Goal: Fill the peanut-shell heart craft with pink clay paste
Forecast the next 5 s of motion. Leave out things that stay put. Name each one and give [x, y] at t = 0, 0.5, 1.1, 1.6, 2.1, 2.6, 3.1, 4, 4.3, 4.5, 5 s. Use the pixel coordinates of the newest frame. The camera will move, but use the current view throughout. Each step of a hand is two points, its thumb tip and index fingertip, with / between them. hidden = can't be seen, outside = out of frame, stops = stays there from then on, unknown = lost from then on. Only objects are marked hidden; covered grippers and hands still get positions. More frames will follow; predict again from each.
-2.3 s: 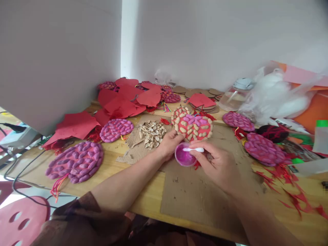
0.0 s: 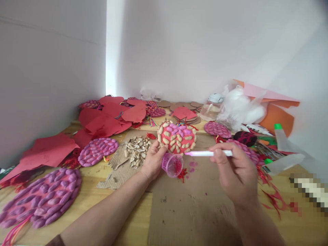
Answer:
white brush pen: [208, 154] [205, 152] [204, 149] [202, 149] [199, 151] [198, 152] [197, 152] [202, 150] [204, 150] [204, 150] [206, 148]
left hand: [172, 144]/[169, 138] [173, 145]/[170, 142] [175, 147]/[171, 143] [176, 149]/[171, 145] [174, 149]/[171, 146] [173, 149]/[170, 145] [173, 149]/[171, 144] stops
right hand: [212, 151]/[209, 150] [203, 154]/[203, 151] [204, 150]/[204, 149] [201, 151]/[200, 150] [199, 153]/[198, 155] [198, 154]/[197, 156] [197, 154]/[196, 156] [202, 151]/[202, 153] [204, 150]/[204, 151] [205, 150]/[204, 150] [208, 149]/[207, 149]

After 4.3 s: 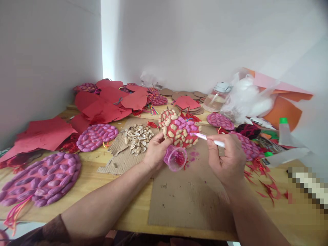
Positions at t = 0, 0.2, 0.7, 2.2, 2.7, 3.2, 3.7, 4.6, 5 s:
white brush pen: [209, 139] [208, 140] [211, 138] [218, 139] [218, 139] [199, 151] [181, 158] [188, 156] [214, 145]
right hand: [209, 140]/[209, 140] [210, 140]/[209, 140] [213, 139]/[212, 139] [218, 137]/[218, 139] [219, 136]/[218, 137] [198, 154]/[198, 151] [185, 160]/[179, 158] [189, 157]/[184, 155] [225, 140]/[216, 141]

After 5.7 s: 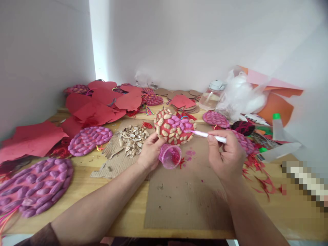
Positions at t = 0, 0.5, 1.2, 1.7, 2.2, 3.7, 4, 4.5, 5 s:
left hand: [171, 136]/[168, 133] [171, 137]/[169, 132] [172, 137]/[168, 133] [172, 137]/[169, 133] [171, 136]/[167, 131] [169, 138]/[160, 138] [170, 137]/[164, 135] [172, 138]/[168, 132] [173, 138]/[168, 133]

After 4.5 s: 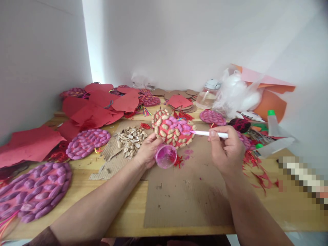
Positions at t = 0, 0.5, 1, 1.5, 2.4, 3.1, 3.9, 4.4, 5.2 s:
red heart craft with peanut shells: [175, 131] [175, 132] [172, 131] [172, 132] [168, 129] [168, 127] [166, 125] [172, 129] [173, 131]
white brush pen: [210, 134] [210, 134] [203, 134] [202, 135] [205, 141] [172, 158] [177, 159] [201, 137] [198, 138]
left hand: [169, 138]/[166, 132] [170, 138]/[165, 133] [167, 138]/[159, 137] [169, 139]/[161, 139] [166, 136]/[159, 137] [166, 135]/[163, 133] [165, 134]/[160, 133] [169, 137]/[162, 137] [170, 138]/[163, 137]
right hand: [211, 132]/[210, 133] [211, 132]/[211, 135] [204, 135]/[203, 134] [202, 136]/[201, 135] [204, 145]/[205, 141] [172, 158]/[168, 156] [179, 161]/[174, 159] [201, 142]/[200, 137] [199, 142]/[197, 138]

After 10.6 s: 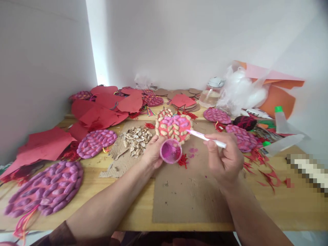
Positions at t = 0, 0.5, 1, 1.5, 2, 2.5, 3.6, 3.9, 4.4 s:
white brush pen: [207, 138] [179, 154] [179, 155] [179, 155] [190, 149] [209, 135] [211, 134] [212, 134] [207, 136]
left hand: [172, 136]/[163, 138] [170, 133]/[165, 130] [172, 134]/[168, 130] [172, 134]/[166, 133] [171, 134]/[164, 134] [174, 137]/[166, 138] [175, 137]/[167, 138] [175, 138]/[166, 138] [176, 137]/[169, 136]
right hand: [209, 142]/[206, 138] [179, 155]/[177, 154] [177, 156]/[174, 154] [178, 156]/[176, 154] [195, 149]/[191, 149] [210, 136]/[210, 134] [213, 136]/[213, 133] [213, 135]/[213, 133] [209, 138]/[207, 136]

